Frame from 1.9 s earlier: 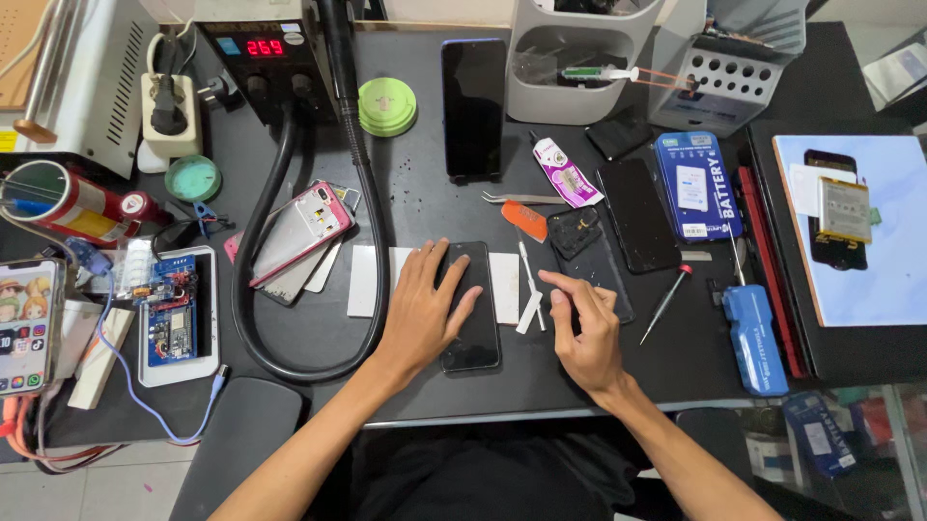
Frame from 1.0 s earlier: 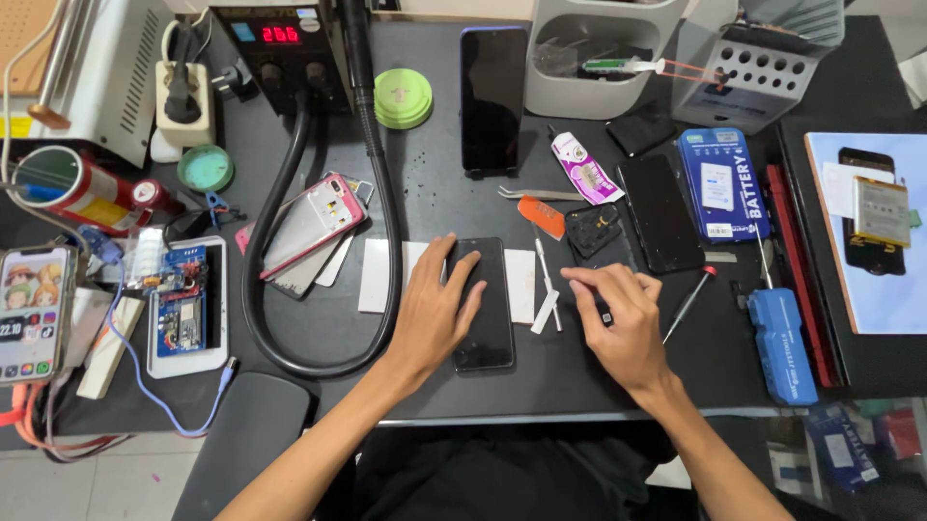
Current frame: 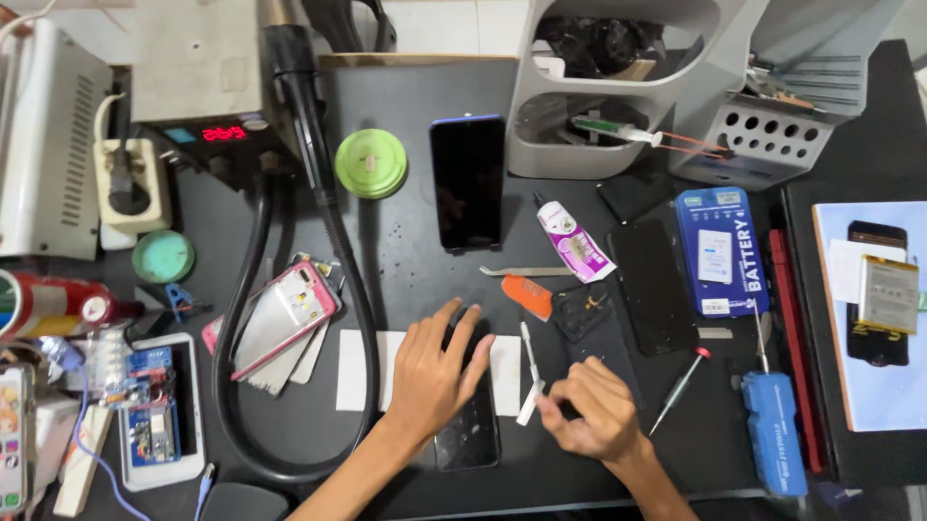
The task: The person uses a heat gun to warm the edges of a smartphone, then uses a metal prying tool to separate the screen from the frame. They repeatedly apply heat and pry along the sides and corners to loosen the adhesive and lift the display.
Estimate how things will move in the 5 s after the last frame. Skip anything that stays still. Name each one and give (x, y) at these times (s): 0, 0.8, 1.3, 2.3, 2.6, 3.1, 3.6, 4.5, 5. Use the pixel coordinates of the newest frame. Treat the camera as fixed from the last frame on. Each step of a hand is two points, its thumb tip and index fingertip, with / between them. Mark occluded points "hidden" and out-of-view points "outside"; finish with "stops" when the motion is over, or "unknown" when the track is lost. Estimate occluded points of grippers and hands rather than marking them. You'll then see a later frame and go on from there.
black smartphone: (466, 405) (466, 405) (466, 405) (419, 368) (444, 347) (463, 358) (425, 334) (416, 340) (405, 367)
black heat gun with hose: (300, 101) (300, 101) (300, 101) (300, 101) (300, 101) (300, 101) (300, 101) (262, 67) (398, 167)
left hand: (487, 341)/(471, 309) (464, 291)/(445, 268) (490, 319)/(445, 258) (461, 347)/(412, 311) (477, 337)/(444, 281) (482, 298)/(445, 266) (390, 311)/(380, 274) (280, 79)/(310, 101) (446, 263)/(444, 191)
right hand: (539, 390)/(558, 397) (558, 302)/(549, 294) (535, 307)/(529, 296) (516, 374)/(544, 333) (516, 378)/(540, 329) (459, 406)/(497, 315) (454, 371)/(441, 272) (443, 375)/(424, 307) (501, 299)/(513, 272)

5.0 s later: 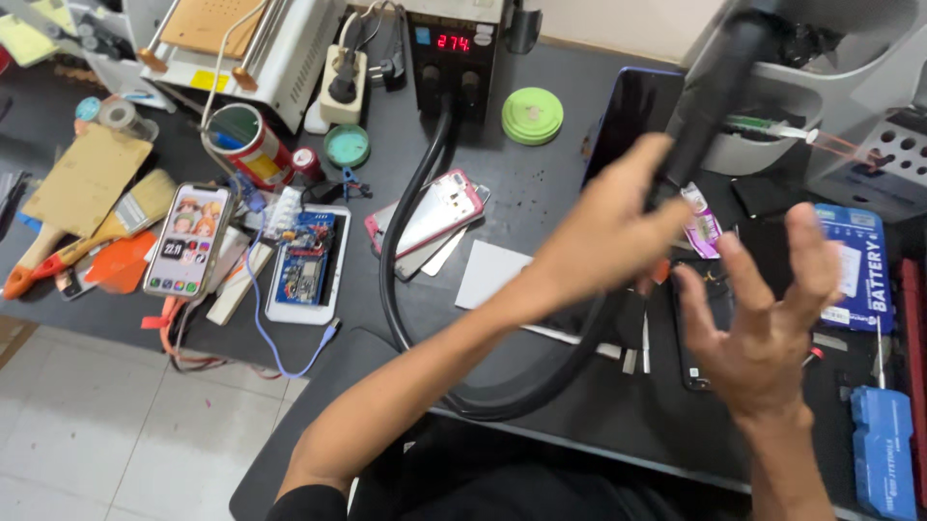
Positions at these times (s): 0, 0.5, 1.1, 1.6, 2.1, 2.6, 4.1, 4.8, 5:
black smartphone: (569, 316) (569, 316) (569, 316) (569, 316) (599, 308) (605, 302) stops
black heat gun with hose: (702, 116) (772, 285) (769, 214) (652, 224) (537, 215) (556, 251) (623, 298) (641, 273) (613, 249)
left hand: (694, 207)/(696, 159) (745, 413)/(748, 295) (659, 333)/(716, 322) (651, 251)/(660, 184) (590, 162)/(564, 212) (607, 212)/(575, 261) (683, 310)/(643, 324) (667, 292)/(662, 276) (645, 257)/(637, 236)
right hand: (684, 276)/(729, 242) (748, 319)/(736, 305) (740, 214)/(775, 195) (648, 258)/(704, 217) (593, 350)/(615, 292) (634, 323)/(666, 279) (673, 338)/(670, 312) (703, 341)/(682, 307) (705, 343)/(682, 309)

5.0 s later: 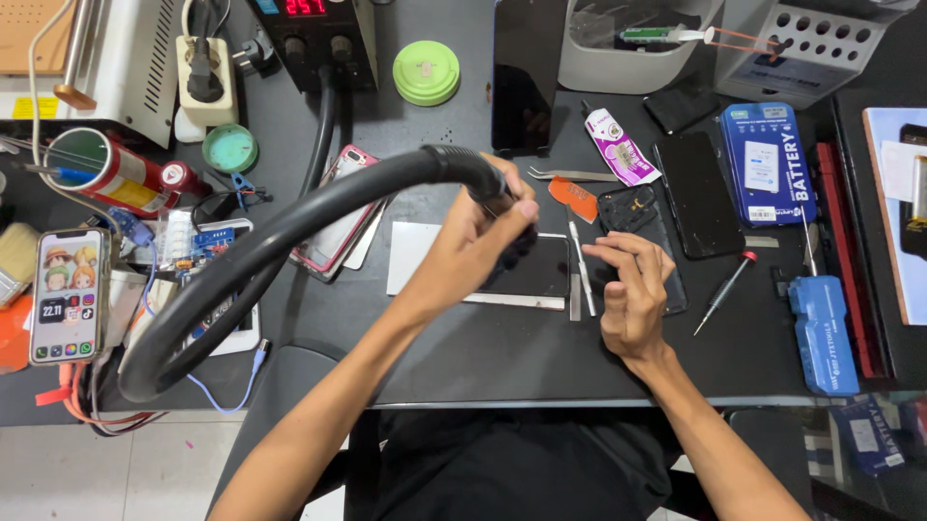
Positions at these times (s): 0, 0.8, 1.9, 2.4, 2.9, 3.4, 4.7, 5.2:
black smartphone: (510, 265) (510, 265) (510, 265) (510, 265) (510, 265) (491, 266) (495, 268) (501, 261)
black heat gun with hose: (500, 207) (445, 204) (532, 253) (569, 249) (433, 218) (424, 206) (440, 228) (534, 247)
left hand: (530, 209)/(518, 188) (466, 204)/(466, 194) (555, 278)/(551, 259) (597, 275)/(585, 261) (459, 222)/(446, 208) (456, 214)/(442, 203) (470, 237)/(461, 221) (566, 266)/(552, 258)
right hand: (612, 281)/(591, 248) (613, 284)/(595, 249) (612, 279)/(593, 247) (616, 280)/(598, 247) (583, 282)/(568, 255) (551, 292)/(559, 250) (536, 314)/(539, 230) (607, 288)/(594, 252)

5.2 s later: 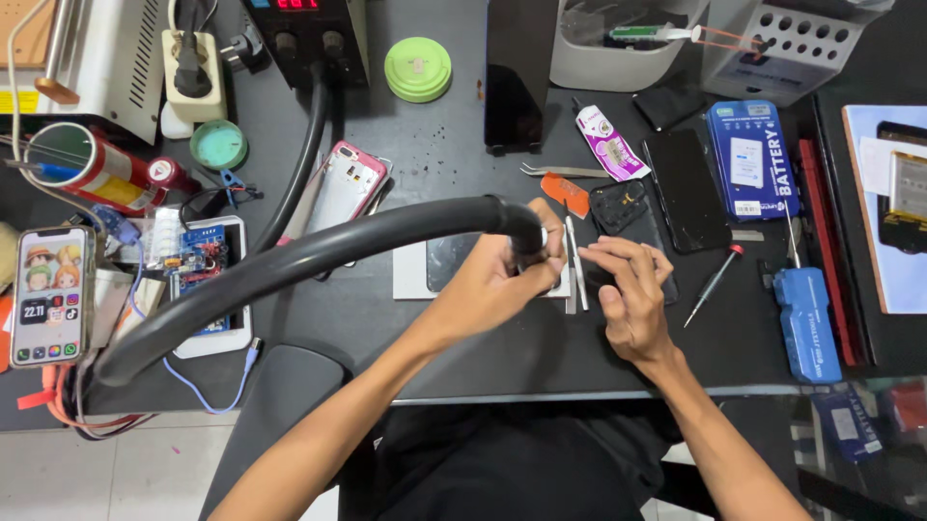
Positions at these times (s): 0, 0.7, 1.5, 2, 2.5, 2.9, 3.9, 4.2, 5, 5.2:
black heat gun with hose: (532, 246) (471, 252) (391, 236) (436, 207) (545, 190) (540, 185) (432, 252) (489, 254) (560, 252) (535, 254)
left hand: (563, 264)/(549, 256) (516, 243)/(492, 257) (427, 212)/(411, 230) (473, 179)/(453, 198) (595, 176)/(571, 186) (587, 171)/(564, 188) (481, 244)/(458, 259) (536, 250)/(512, 261) (609, 256)/(580, 264) (582, 251)/(554, 265)
right hand: (602, 286)/(588, 251) (604, 294)/(585, 256) (607, 299)/(585, 259) (609, 303)/(586, 260) (607, 302)/(586, 259) (611, 300)/(587, 257) (610, 302)/(587, 257) stops

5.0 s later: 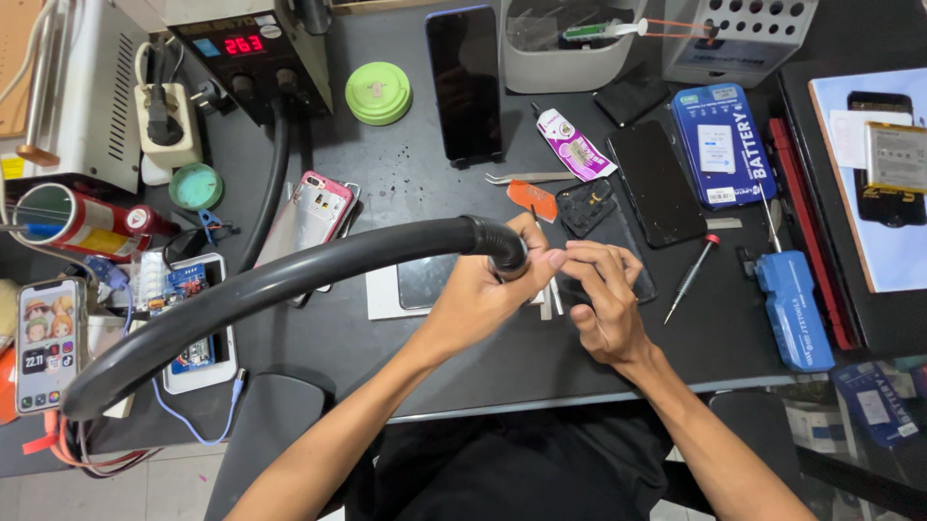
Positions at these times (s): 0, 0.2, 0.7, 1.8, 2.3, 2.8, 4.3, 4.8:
black heat gun with hose: (513, 260) (488, 264) (389, 274) (347, 235) (420, 220) (511, 212) (446, 221) (353, 242)
left hand: (560, 260)/(534, 271) (533, 258)/(508, 274) (429, 261)/(413, 277) (374, 206)/(360, 226) (455, 196)/(438, 212) (554, 196)/(534, 212) (490, 204)/(468, 220) (384, 215)/(367, 233)

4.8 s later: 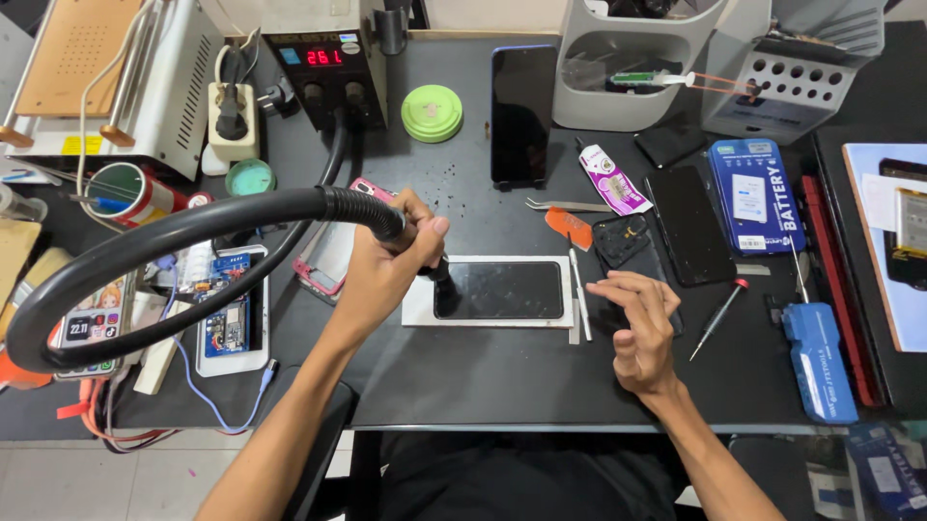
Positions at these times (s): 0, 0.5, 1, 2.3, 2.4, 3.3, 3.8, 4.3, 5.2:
black heat gun with hose: (413, 246) (411, 275) (455, 283) (558, 236) (553, 233) (406, 227) (413, 277) (506, 282) (549, 282)
left hand: (445, 223)/(426, 238) (447, 261)/(428, 275) (496, 274)/(475, 285) (605, 227)/(585, 240) (600, 220)/(579, 234) (441, 209)/(424, 227) (449, 265)/(429, 280) (549, 277)/(524, 290) (595, 284)/(567, 293)

